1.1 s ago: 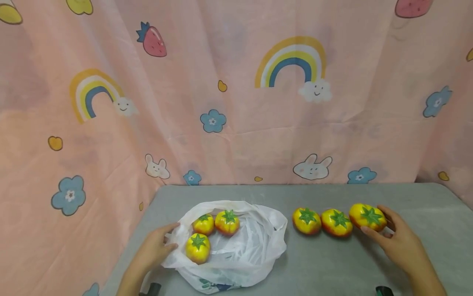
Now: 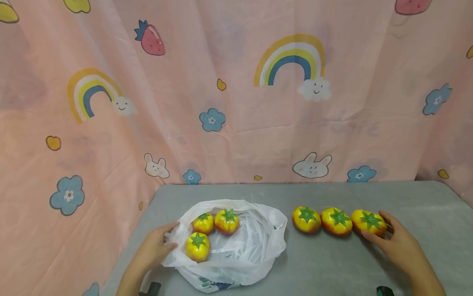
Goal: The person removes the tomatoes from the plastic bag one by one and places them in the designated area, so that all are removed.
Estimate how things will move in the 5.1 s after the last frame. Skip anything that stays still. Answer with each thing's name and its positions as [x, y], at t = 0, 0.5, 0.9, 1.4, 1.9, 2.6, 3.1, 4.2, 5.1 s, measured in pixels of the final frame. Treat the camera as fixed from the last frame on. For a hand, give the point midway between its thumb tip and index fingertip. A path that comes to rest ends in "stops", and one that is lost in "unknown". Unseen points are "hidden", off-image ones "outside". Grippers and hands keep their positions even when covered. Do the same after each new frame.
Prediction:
right hand: [377, 218] [377, 219] [377, 218] [376, 218] [377, 219] [369, 208] [373, 213] [320, 194] [240, 201]

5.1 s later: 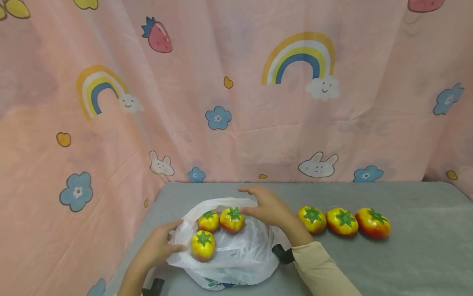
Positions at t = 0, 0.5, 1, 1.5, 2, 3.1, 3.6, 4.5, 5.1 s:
yellow-red tomato: [232, 220] [232, 220] [232, 219] [231, 219] [232, 217] [251, 219] [267, 228] [281, 247] [289, 248]
right hand: [246, 200] [240, 213] [239, 217] [239, 218] [239, 215] [257, 217] [272, 225] [285, 246] [291, 247]

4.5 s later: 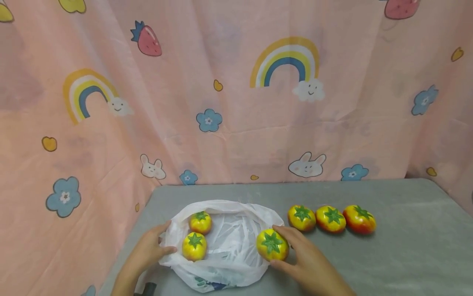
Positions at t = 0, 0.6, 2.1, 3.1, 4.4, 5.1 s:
yellow-red tomato: [272, 246] [280, 246] [309, 239] [308, 244] stops
right hand: [276, 244] [282, 245] [313, 236] [316, 242] [320, 240] [319, 240]

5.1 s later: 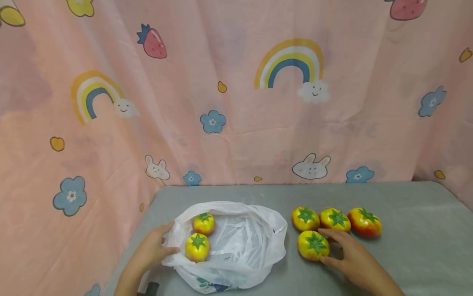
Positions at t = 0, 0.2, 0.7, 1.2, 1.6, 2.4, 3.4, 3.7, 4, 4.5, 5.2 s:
yellow-red tomato: [197, 247] [197, 247] [197, 247] [197, 247] [197, 247] [196, 249] [220, 243] [221, 242] [221, 243] [223, 243] [235, 243]
right hand: [324, 243] [323, 240] [283, 227] [237, 230] [216, 239] [201, 250] [227, 241] [227, 240] [229, 242] [231, 241] [243, 240]

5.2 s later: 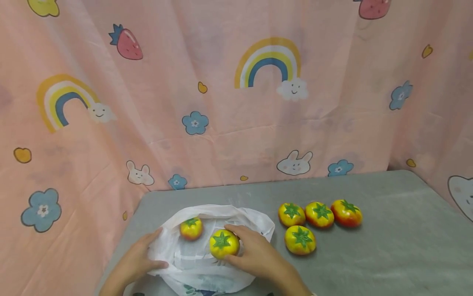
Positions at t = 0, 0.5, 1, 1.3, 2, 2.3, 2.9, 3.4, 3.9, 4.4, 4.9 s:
yellow-red tomato: [224, 244] [235, 246] [246, 247] [252, 248] [258, 253] [259, 253] [272, 246] [288, 236] [306, 230] [328, 228] [336, 230]
left hand: [173, 245] [173, 241] [167, 237] [167, 238] stops
right hand: [231, 241] [241, 242] [251, 245] [256, 246] [263, 251] [263, 251] [276, 243] [292, 233] [311, 225] [334, 223] [342, 224]

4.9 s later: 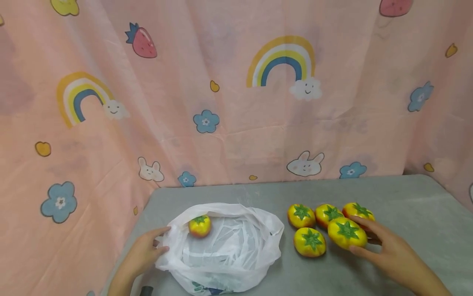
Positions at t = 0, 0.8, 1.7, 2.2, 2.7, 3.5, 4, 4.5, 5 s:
yellow-red tomato: [347, 234] [347, 244] [343, 242] stops
right hand: [354, 228] [352, 239] [348, 239] [347, 237] [347, 238] [343, 226] [316, 216] [285, 211] [259, 211]

